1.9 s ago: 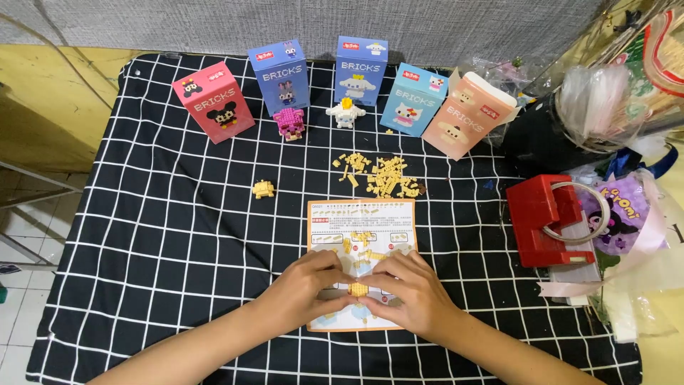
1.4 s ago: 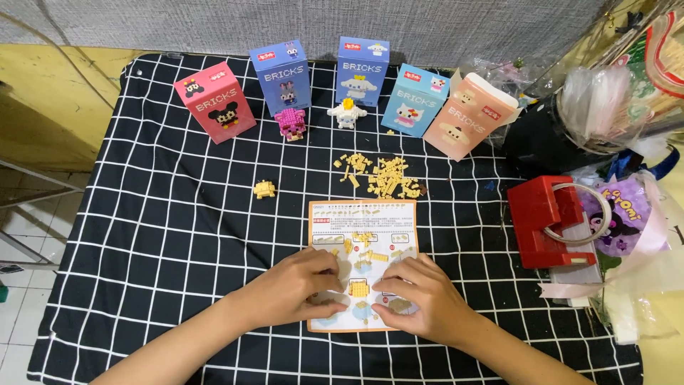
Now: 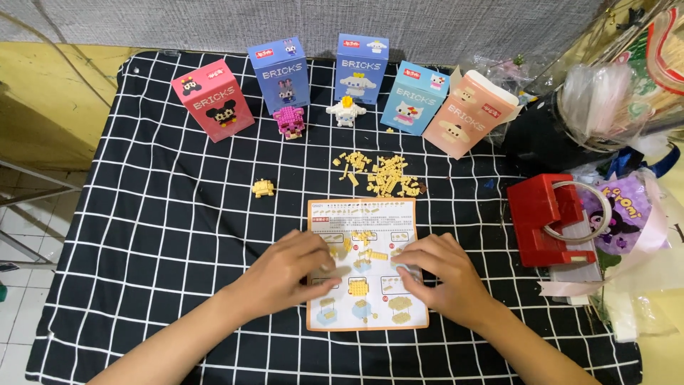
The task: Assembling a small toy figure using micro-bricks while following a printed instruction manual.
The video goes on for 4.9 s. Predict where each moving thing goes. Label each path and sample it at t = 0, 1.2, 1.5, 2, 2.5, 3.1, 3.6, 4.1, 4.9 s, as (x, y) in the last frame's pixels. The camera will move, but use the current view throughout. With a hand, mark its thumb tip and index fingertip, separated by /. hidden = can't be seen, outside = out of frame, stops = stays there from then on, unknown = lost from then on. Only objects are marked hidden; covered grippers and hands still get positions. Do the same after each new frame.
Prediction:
left hand: (337, 285)/(327, 274) (329, 260)/(334, 258) (333, 260)/(335, 258) stops
right hand: (400, 274)/(393, 261) (389, 260)/(383, 262) (391, 260)/(384, 261) (392, 262)/(388, 261) (392, 265)/(388, 261) stops

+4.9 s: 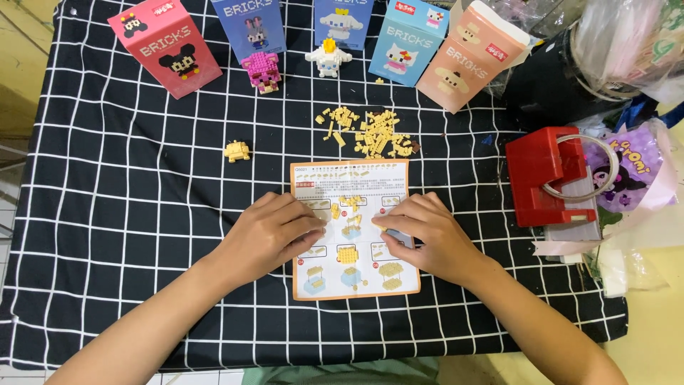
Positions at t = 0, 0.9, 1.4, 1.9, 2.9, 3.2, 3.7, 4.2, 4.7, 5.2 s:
left hand: (318, 233)/(318, 229) (323, 238)/(317, 222) (317, 229)/(315, 220) (364, 259)/(364, 247) (363, 265)/(363, 249) (363, 267)/(363, 249) (362, 265)/(362, 250) (360, 264)/(359, 254) stops
right hand: (383, 234)/(376, 228) (356, 222)/(350, 223) (342, 220)/(344, 221) (368, 253)/(364, 256) (367, 263)/(369, 252) (368, 263)/(367, 251) (365, 264)/(368, 251) (370, 257)/(368, 257) stops

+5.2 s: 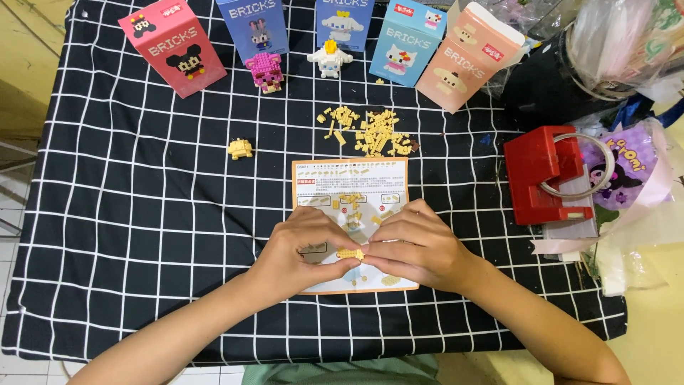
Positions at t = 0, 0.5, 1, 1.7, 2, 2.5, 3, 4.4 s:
left hand: (358, 262)/(359, 251) (357, 260)/(358, 249) (355, 252)/(355, 249) (341, 270)/(339, 239) (344, 267)/(342, 244) (328, 262)/(329, 240) (329, 260)/(332, 247) (333, 259)/(332, 253)

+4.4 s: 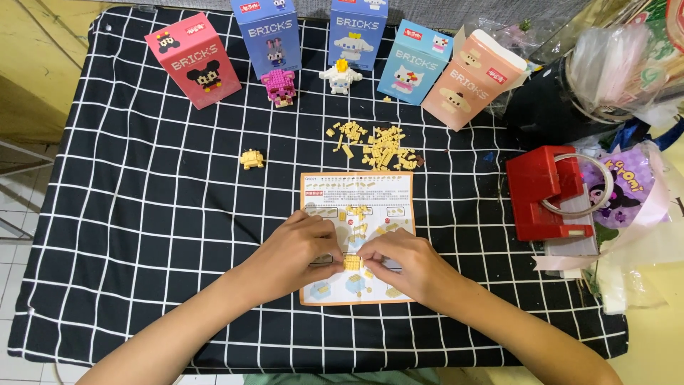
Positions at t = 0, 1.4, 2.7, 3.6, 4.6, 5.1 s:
left hand: (339, 269)/(338, 263) (351, 270)/(349, 251) (345, 276)/(347, 255) (344, 275)/(345, 251) (340, 282)/(337, 274) (342, 287)/(333, 269)
right hand: (366, 264)/(360, 260) (366, 270)/(359, 260) (365, 273)/(357, 261) (359, 272)/(351, 259) (371, 277)/(368, 273) (371, 286)/(374, 283)

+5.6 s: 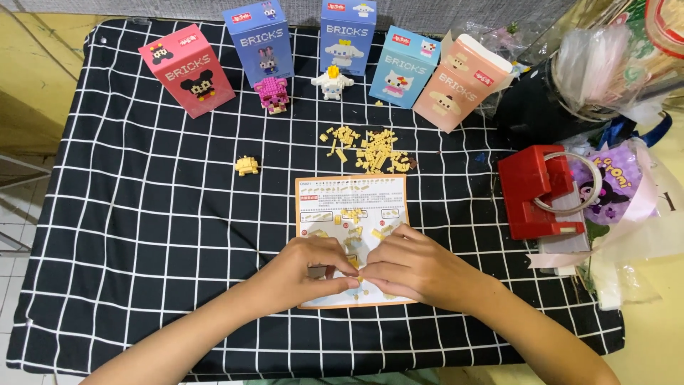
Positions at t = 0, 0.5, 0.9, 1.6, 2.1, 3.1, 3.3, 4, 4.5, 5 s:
small yellow micro-brick piece: (360, 278) (359, 271) (360, 272) (361, 270) (376, 259) (372, 261) (371, 262) (365, 269) (358, 269) (356, 271)
left hand: (356, 288)/(360, 279) (357, 279)/(360, 274) (357, 273)/(360, 270) (359, 274)/(363, 268) (341, 255)/(345, 238) (346, 296)/(342, 255) (345, 296)/(341, 256) (345, 295)/(347, 260) (346, 294)/(344, 268) (346, 294)/(341, 274)
right hand: (373, 280)/(362, 276) (371, 273)/(359, 271) (367, 279)/(360, 265) (365, 272)/(359, 267) (381, 261)/(375, 253) (377, 268)/(371, 258) (375, 268)/(369, 258) (369, 274)/(366, 268) (363, 274)/(359, 269) (360, 275)/(358, 271)

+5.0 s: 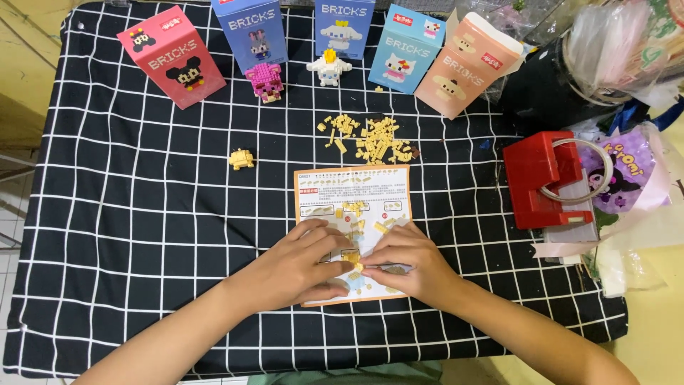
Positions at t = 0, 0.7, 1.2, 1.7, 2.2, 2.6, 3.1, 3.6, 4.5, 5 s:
small yellow micro-brick piece: (359, 266) (383, 243) (383, 243) (382, 248) (381, 249) (381, 249) (381, 249) (381, 249) (401, 235) (468, 211)
left hand: (350, 291)/(344, 270) (349, 279)/(346, 257) (353, 277)/(351, 260) (353, 275)/(350, 261) (352, 274)/(351, 260) (352, 274)/(351, 261) (352, 273)/(351, 262) (352, 272)/(352, 260) (356, 283)/(353, 259) (358, 296)/(353, 259)
right hand: (364, 270)/(362, 266) (386, 251)/(385, 239) (386, 252)/(383, 238) (388, 253)/(381, 246) (387, 254)/(379, 242) (385, 256)/(377, 244) (386, 253)/(378, 244) (386, 254)/(380, 245) (406, 244)/(399, 232) (475, 214)/(472, 199)

